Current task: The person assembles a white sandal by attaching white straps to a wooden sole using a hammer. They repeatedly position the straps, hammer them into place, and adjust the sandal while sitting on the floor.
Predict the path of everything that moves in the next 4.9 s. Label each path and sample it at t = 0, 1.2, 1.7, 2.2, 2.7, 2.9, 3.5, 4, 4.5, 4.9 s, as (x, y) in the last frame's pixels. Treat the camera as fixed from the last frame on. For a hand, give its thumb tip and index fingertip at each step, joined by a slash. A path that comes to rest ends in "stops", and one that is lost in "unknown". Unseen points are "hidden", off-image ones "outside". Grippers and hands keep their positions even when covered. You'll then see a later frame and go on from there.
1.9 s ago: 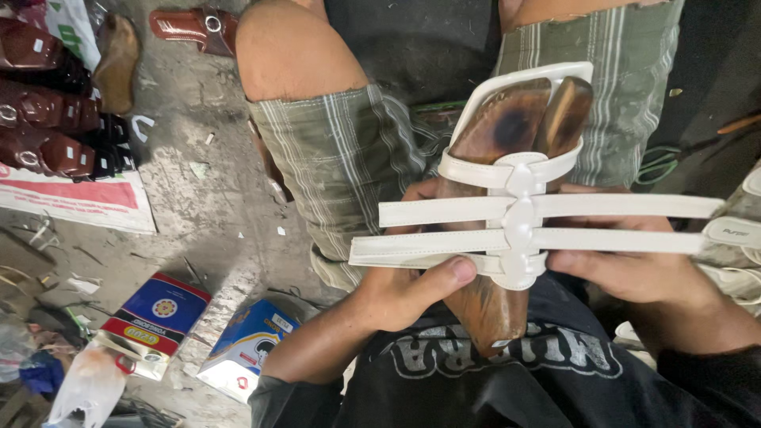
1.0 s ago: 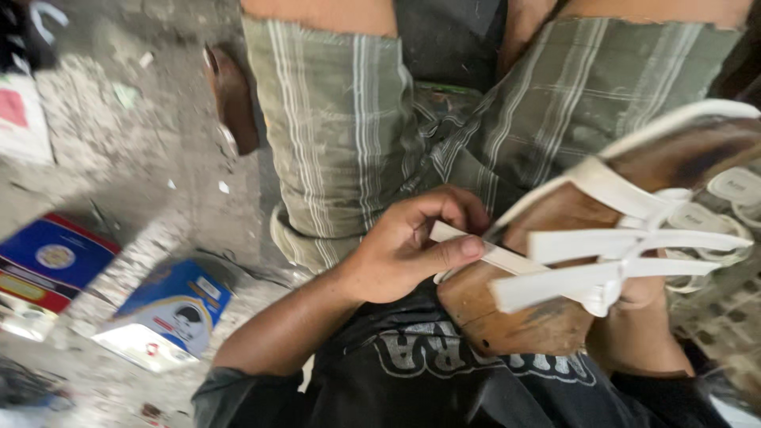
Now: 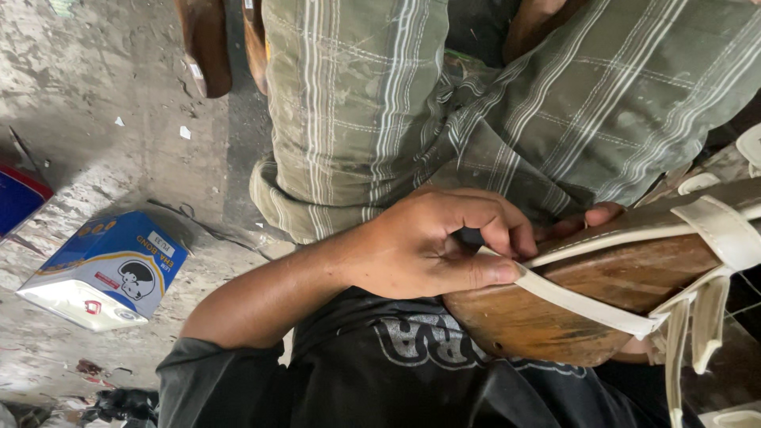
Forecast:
wooden shoe last: (606, 291) (505, 164) (408, 235) (432, 284) (497, 170) (546, 187) (481, 202) (496, 249) (613, 239) (616, 238)
white strappy sandal: (666, 279) (489, 190) (410, 223) (434, 257) (496, 181) (543, 203) (486, 195) (515, 255) (601, 269) (674, 238)
left hand: (510, 279)/(494, 264) (478, 283)/(478, 162) (402, 310)/(443, 167) (332, 266)/(491, 211) (484, 299)/(476, 165) (525, 310)/(505, 161) (452, 203)/(472, 143) (476, 273)/(495, 204) (593, 294)/(548, 177) (588, 227)/(544, 191)
right hand: (526, 265)/(545, 218) (533, 263)/(539, 218) (506, 280)/(503, 269) (497, 310)/(506, 267) outside/(680, 193) (683, 241)/(651, 213) (598, 211)/(581, 201) (614, 270)/(614, 247) (721, 281)/(663, 193) outside/(711, 116)

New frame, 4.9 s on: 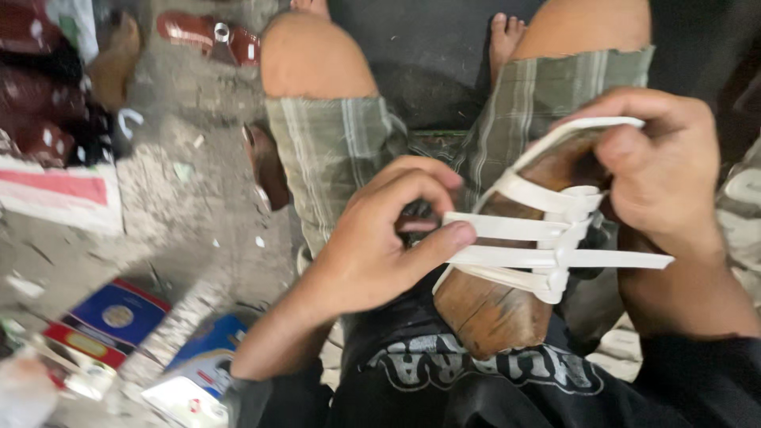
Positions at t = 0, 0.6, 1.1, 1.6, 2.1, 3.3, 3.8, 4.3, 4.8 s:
wooden shoe last: (523, 244) (542, 273) (532, 261) (540, 272) (534, 320) (422, 243) (459, 168) (439, 113) (439, 99)
white strappy sandal: (547, 232) (551, 254) (551, 240) (534, 246) (546, 294) (433, 253) (508, 160) (476, 132) (467, 127)
wooden-handled hammer: hidden hidden hidden hidden hidden hidden (601, 200) (601, 200) (585, 200)
left hand: (466, 235)/(443, 219) (478, 243)/(492, 233) (467, 219)/(456, 208) (460, 247)/(455, 248) (486, 296)/(547, 246) (416, 305)/(457, 200) (431, 287)/(381, 163) (400, 164)/(344, 105) (375, 129)/(334, 86)
right hand: (611, 142)/(569, 141) (745, 183)/(630, 170) (656, 159)/(614, 144) (697, 180)/(620, 170) (665, 265)/(637, 211) (479, 277)/(476, 276) (529, 214)/(476, 161) (724, 140)/(715, 144) (569, 175)/(582, 168)

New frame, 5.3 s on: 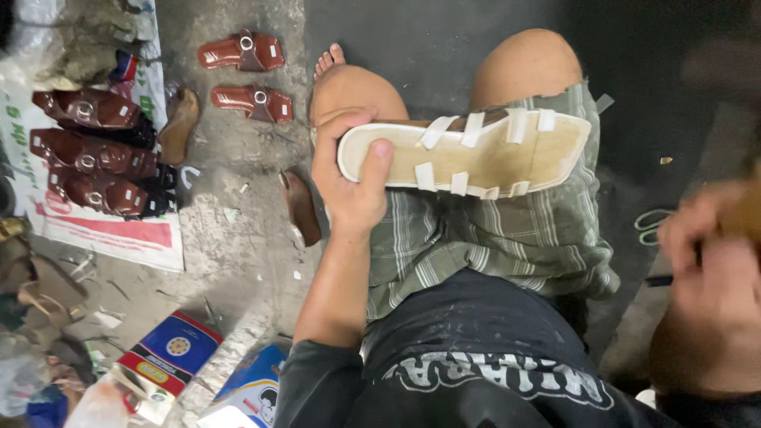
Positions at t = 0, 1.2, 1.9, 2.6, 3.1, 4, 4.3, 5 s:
wooden shoe last: (458, 122) (462, 114) (463, 111) hidden hidden (452, 128) (439, 131) hidden
white strappy sandal: (464, 155) (468, 143) (466, 144) (457, 156) (449, 156) (450, 158) (443, 159) (424, 135)
wooden-handled hammer: (737, 226) (648, 237) (599, 188) (558, 231) (613, 295) (736, 321) (754, 256) (642, 166)
left hand: (383, 143)/(365, 117) (371, 126)/(354, 109) (378, 133)/(358, 117) (381, 127)/(367, 119) (377, 124)/(364, 115) (376, 149)/(354, 127) (374, 149)/(353, 129) (371, 129)/(351, 99)
right hand: (679, 250)/(684, 216) (583, 290)/(572, 254) (546, 268)/(543, 219) (573, 291)/(584, 257) (568, 302)/(567, 271) (571, 289)/(587, 258) (667, 306)/(653, 280) (642, 240)/(666, 194)

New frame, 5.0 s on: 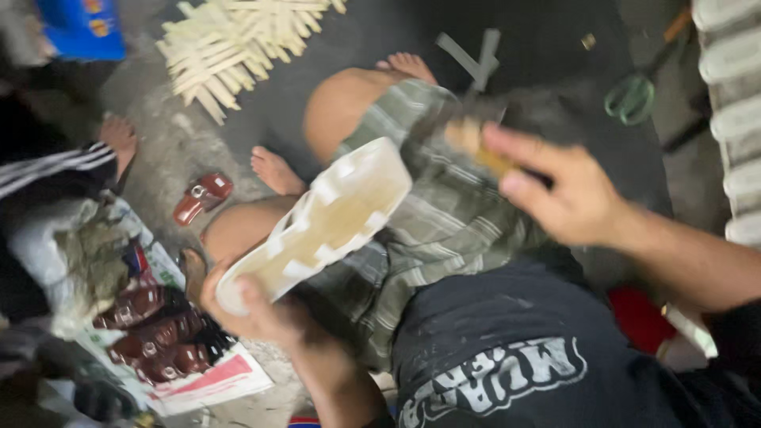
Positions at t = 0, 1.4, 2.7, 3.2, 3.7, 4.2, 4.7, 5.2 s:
wooden shoe last: hidden (316, 254) (316, 254) (316, 254) (316, 254) (316, 218) (317, 225) (315, 252)
white strappy sandal: (319, 224) (335, 258) (335, 258) (335, 258) (335, 258) (353, 223) (361, 223) (358, 227)
wooden-handled hammer: (473, 137) (528, 167) stops
grey shank strip: hidden (491, 74) (506, 216) outside (479, 88) (345, 267) (321, 284) (325, 271)
left hand: (246, 285)/(226, 268) (262, 295)/(237, 281) (522, 284)/(470, 226) (548, 290)/(539, 258) (388, 355)/(384, 327) (255, 320)/(224, 304) (293, 292)/(230, 302) (272, 300)/(228, 300)
right hand: (519, 189)/(505, 145) (487, 89)/(491, 91) (557, 193)/(572, 187) (735, 36)/(704, 43) (515, 115)/(522, 93) (379, 253)/(370, 241) (363, 270)/(322, 288) (398, 249)/(355, 252)

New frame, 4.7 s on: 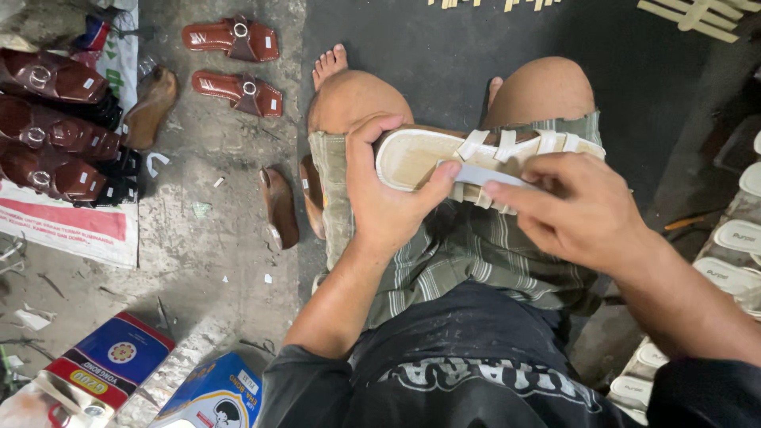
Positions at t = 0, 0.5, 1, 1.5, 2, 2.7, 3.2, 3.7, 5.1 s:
wooden shoe last: (476, 134) (462, 153) (447, 173) (431, 194) (483, 270) (552, 300) (560, 308) (590, 296) (494, 264)
white strappy sandal: (487, 166) (470, 169) (566, 205) (434, 181) (338, 156) hidden hidden hidden hidden
grey shank strip: (490, 178) (487, 173) (513, 194) hidden hidden hidden hidden hidden hidden
left hand: (450, 165)/(393, 122) (428, 155)/(384, 120) (443, 165)/(444, 140) (304, 197)/(395, 117) (189, 163)/(254, 83) (535, 267)/(539, 235) (524, 267)/(529, 236) (560, 237)/(534, 146) (449, 187)/(531, 209)
right hand: (517, 200)/(496, 182) (540, 209)/(525, 180) (569, 226)/(614, 188) (485, 250)/(503, 204) (523, 293)/(502, 237) unknown

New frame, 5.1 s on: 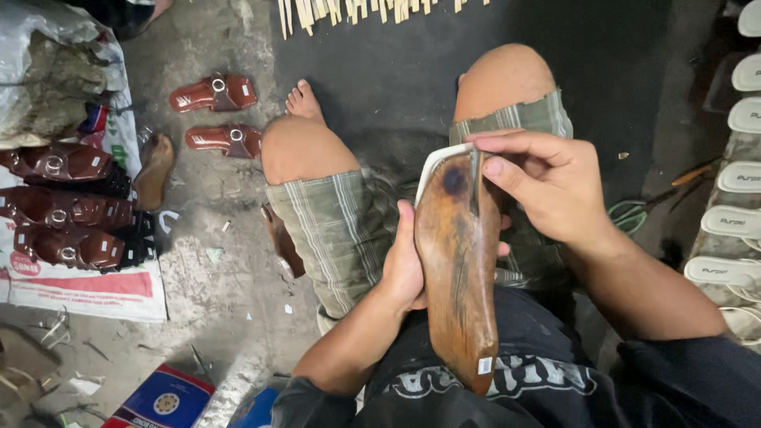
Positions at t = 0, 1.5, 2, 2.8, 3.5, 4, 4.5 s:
wooden shoe last: (458, 262) (424, 231) (433, 223) (477, 268) (475, 268) (486, 263) (479, 258)
white insole: (430, 178) (420, 157) (436, 149) (472, 165) (466, 171) (490, 165) (473, 163)
white four-strap sandal upper: hidden hidden outside (504, 264) (495, 268) (513, 267) (497, 264)
left hand: (397, 199)/(485, 200) (408, 185)/(388, 161) (417, 176)/(398, 150) (478, 226)/(472, 174) (456, 237)/(471, 177) (478, 234)/(480, 171) (465, 234)/(469, 170)

